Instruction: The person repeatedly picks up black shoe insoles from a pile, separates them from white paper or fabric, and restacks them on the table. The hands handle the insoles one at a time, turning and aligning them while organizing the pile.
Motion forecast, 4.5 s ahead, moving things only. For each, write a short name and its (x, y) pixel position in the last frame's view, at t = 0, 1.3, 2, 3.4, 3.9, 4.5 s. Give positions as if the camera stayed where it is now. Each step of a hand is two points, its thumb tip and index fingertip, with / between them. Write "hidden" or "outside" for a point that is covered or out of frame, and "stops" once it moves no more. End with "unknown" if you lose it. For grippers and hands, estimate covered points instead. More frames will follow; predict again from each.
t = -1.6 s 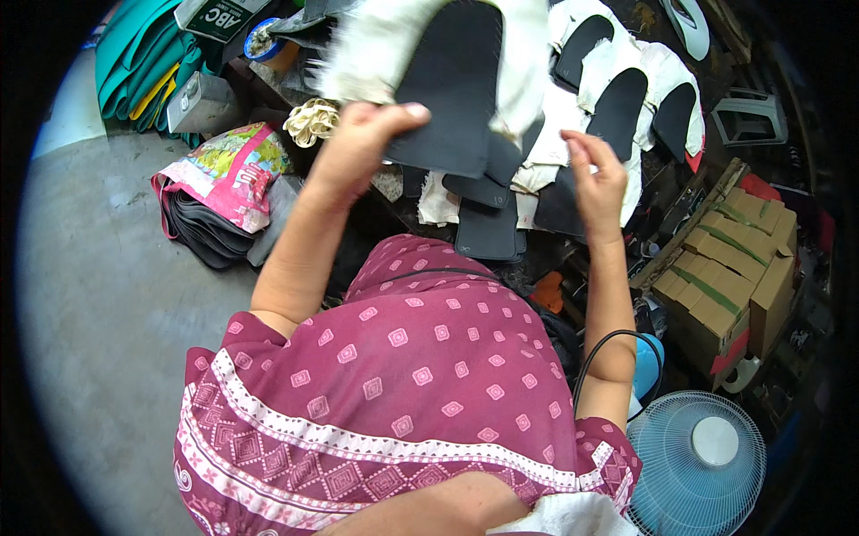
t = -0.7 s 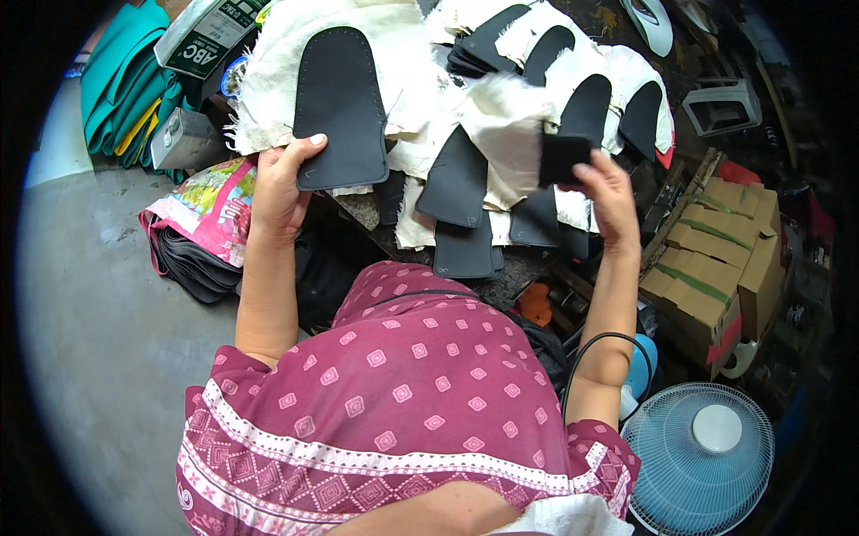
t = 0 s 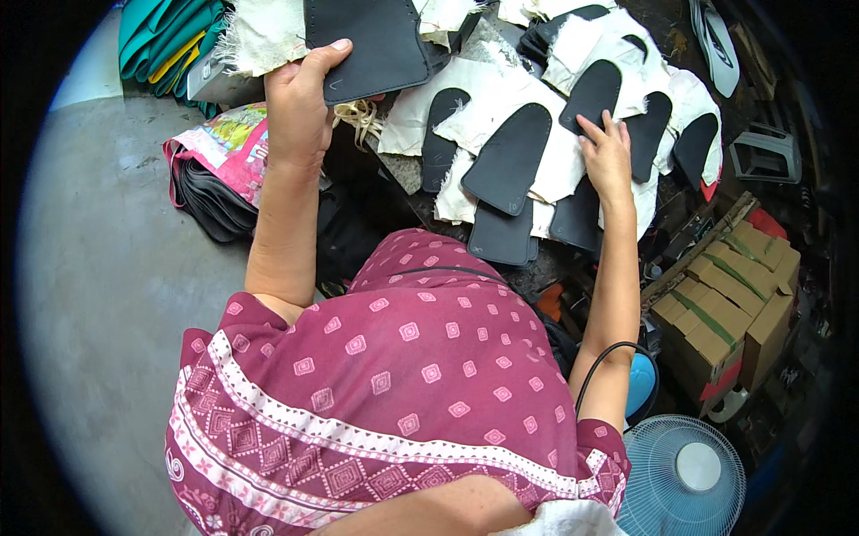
black insole with frayed white fabric: (365, 40) (397, 73) (446, 134) (437, 122) stops
black insole with white fabric: (592, 95) (618, 108) (618, 108) (618, 108) (618, 108) hidden
black insole with white fabric: (647, 133) (754, 190) (663, 126) (670, 118) stops
black insole with white fabric: (509, 158) (509, 158) (509, 158) (578, 198) (739, 135) (612, 95)
left hand: (341, 48)/(347, 43) (367, 105)/(376, 108) (424, 147)/(427, 145) (415, 129)/(419, 137) stops
right hand: (585, 140)/(581, 114) (760, 233)/(764, 231) (666, 167)/(671, 149) (564, 248)/(571, 183) (728, 162)/(740, 153) (575, 206)/(594, 206)

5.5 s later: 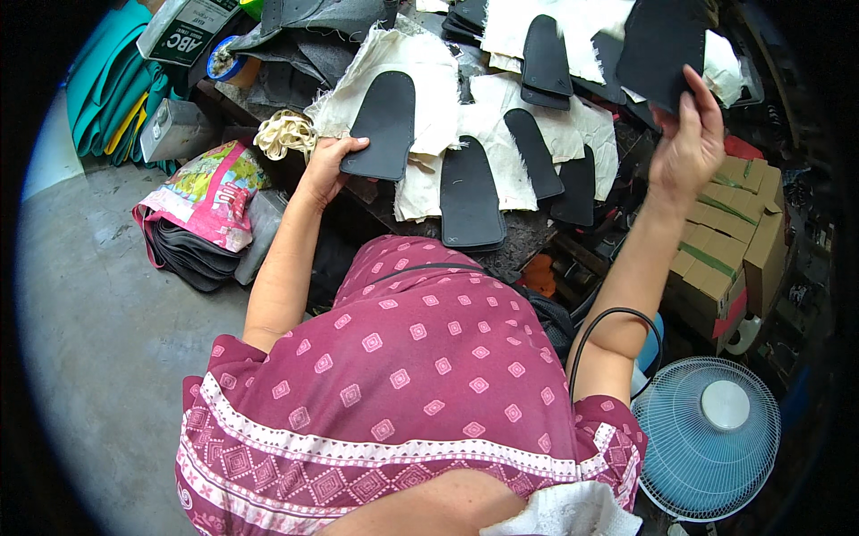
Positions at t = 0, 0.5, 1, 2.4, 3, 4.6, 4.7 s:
black insole with frayed white fabric: (381, 125) (381, 124) (380, 123) (381, 123) (381, 123) (429, 148) (429, 148)
black insole with white fabric: (660, 50) (545, 54) (545, 54) hidden hidden hidden hidden
black insole with white fabric: (533, 153) (533, 153) (575, 133) (546, 61) stops
black insole with white fabric: (574, 186) (574, 186) hidden (575, 183) (614, 162) (551, 187) (551, 187)
left hand: (362, 137)/(369, 147) (362, 137)/(369, 147) (361, 137)/(369, 145) (361, 136)/(368, 145) (361, 135)/(369, 146) (409, 155)/(401, 184) (409, 156)/(401, 184)
right hand: (687, 97)/(686, 73) (559, 120)/(575, 109) (610, 144)/(609, 133) (576, 214)/(583, 156) (628, 178)/(632, 162) (574, 185)/(571, 169) (572, 186)/(569, 169)

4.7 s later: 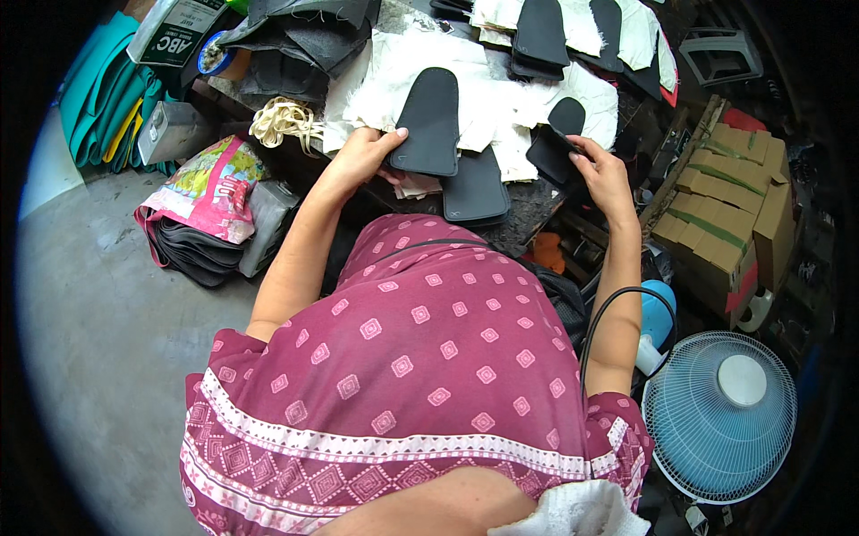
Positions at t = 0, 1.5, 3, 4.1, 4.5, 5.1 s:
black insole with frayed white fabric: (427, 121) (340, 108) (318, 121) (279, 137) (280, 135) (287, 112)
black insole with white fabric: (554, 154) (562, 135) stops
stack of black insoles with white fabric: (475, 188) (475, 188) (466, 138) (569, 68) (479, 113) (484, 117)
black insole with white fabric: hidden hidden hidden (386, 117) (386, 117) (405, 116)
left hand: (407, 129)/(401, 159) (312, 108)/(294, 129) (285, 117)/(276, 138) (245, 136)/(231, 154) (248, 138)/(233, 158) (251, 130)/(235, 169)
right hand: (576, 153)/(573, 136) (508, 216)/(487, 162) (509, 185)/(487, 159) (582, 134)/(587, 100) (457, 169)/(449, 140) (424, 107)/(410, 107)

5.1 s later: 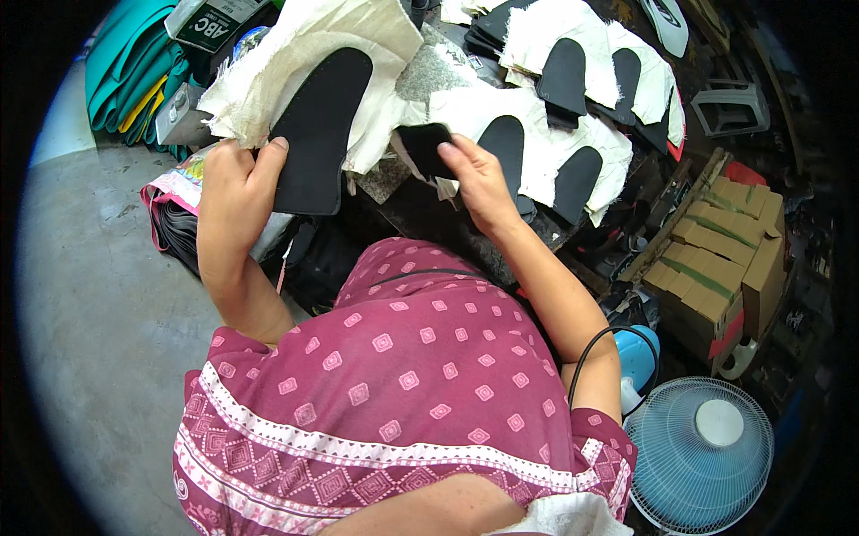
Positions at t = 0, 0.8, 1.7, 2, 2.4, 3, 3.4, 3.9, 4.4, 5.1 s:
black insole with frayed white fabric: (318, 130) (412, 143) (409, 132) stops
black insole with white fabric: (424, 150) (633, 128) (557, 55) stops
black insole with white fabric: hidden hidden (470, 177) (470, 185) (470, 196) (469, 217) (467, 212) (466, 182) (484, 182) (524, 168)
bundle of cream fabric strips: hidden hidden (495, 86) (493, 92) (504, 101) (535, 77) (458, 42) stops
left hand: (279, 140)/(256, 174) (392, 148)/(397, 164) (470, 161)/(480, 139) (471, 169)/(482, 146) (471, 177)/(481, 151) (470, 205)/(489, 175) (469, 197)/(484, 167) (464, 156)/(465, 140) (474, 165)/(473, 144) (469, 159)/(474, 163)
right hand: (443, 144)/(428, 140) (664, 148)/(657, 137) (523, 160)/(523, 141) (531, 111)/(533, 87) (538, 103)/(546, 92) (558, 86)/(562, 78) (532, 88)/(527, 69) (533, 77)/(533, 65) (501, 187)/(501, 169) (562, 172)/(570, 169)

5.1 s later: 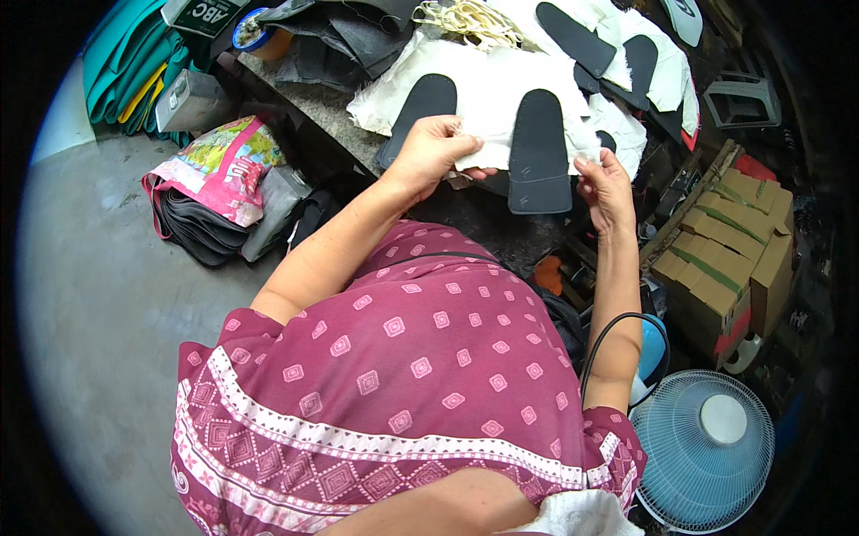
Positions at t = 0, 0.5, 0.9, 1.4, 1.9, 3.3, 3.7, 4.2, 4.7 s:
black insole with white fabric: (538, 151) (514, 132) (423, 120) (423, 120) (427, 127) (536, 55) (420, 120) (431, 119) (506, 103)
left hand: (480, 141)/(486, 145) (453, 110)/(450, 94) (383, 97)/(388, 78) (370, 147)/(371, 143) (387, 159)/(389, 175) (445, 179)/(435, 158) (383, 163)/(382, 148) (391, 151)/(406, 140) (381, 148)/(379, 137)
right hand: (576, 156)/(584, 153) (580, 142)/(578, 136) (495, 152)/(500, 122) (433, 177)/(429, 134) (452, 157)/(450, 133) (563, 96)/(568, 85) (427, 170)/(422, 148) (431, 167)/(432, 123) (526, 112)/(528, 99)

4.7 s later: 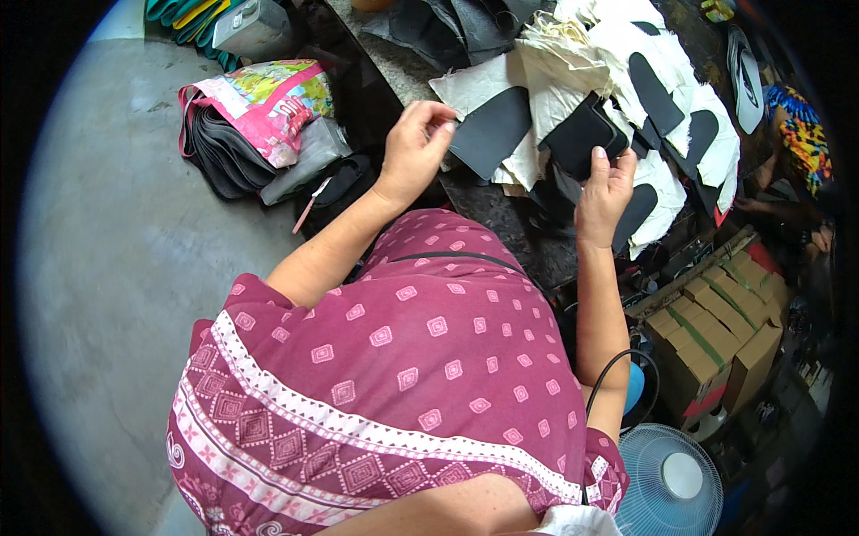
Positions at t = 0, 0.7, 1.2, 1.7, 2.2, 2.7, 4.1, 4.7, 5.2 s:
black insole with white fabric: (582, 131) (624, 146) (705, 166) (571, 136) (672, 157) (674, 161) (544, 134) (594, 132) (521, 114)
black insole with white fabric: hidden (539, 177) (496, 138) (506, 141) (510, 132) (498, 143) (483, 149) (499, 136) (388, 89)
left hand: (451, 131)/(452, 120) (515, 170)/(528, 157) (462, 152)/(459, 134) (476, 149)/(478, 139) (505, 169)/(523, 162) (461, 143)/(449, 132) (465, 149)/(464, 130) (468, 151)/(465, 130) (316, 90)/(313, 55)
right hand: (597, 146)/(602, 134) (656, 164)/(662, 159) (729, 196)/(727, 198) (578, 150)/(590, 129) (683, 170)/(698, 166) (673, 171)/(690, 161) (536, 184)/(548, 146) (599, 154)/(610, 136) (518, 158)/(525, 122)

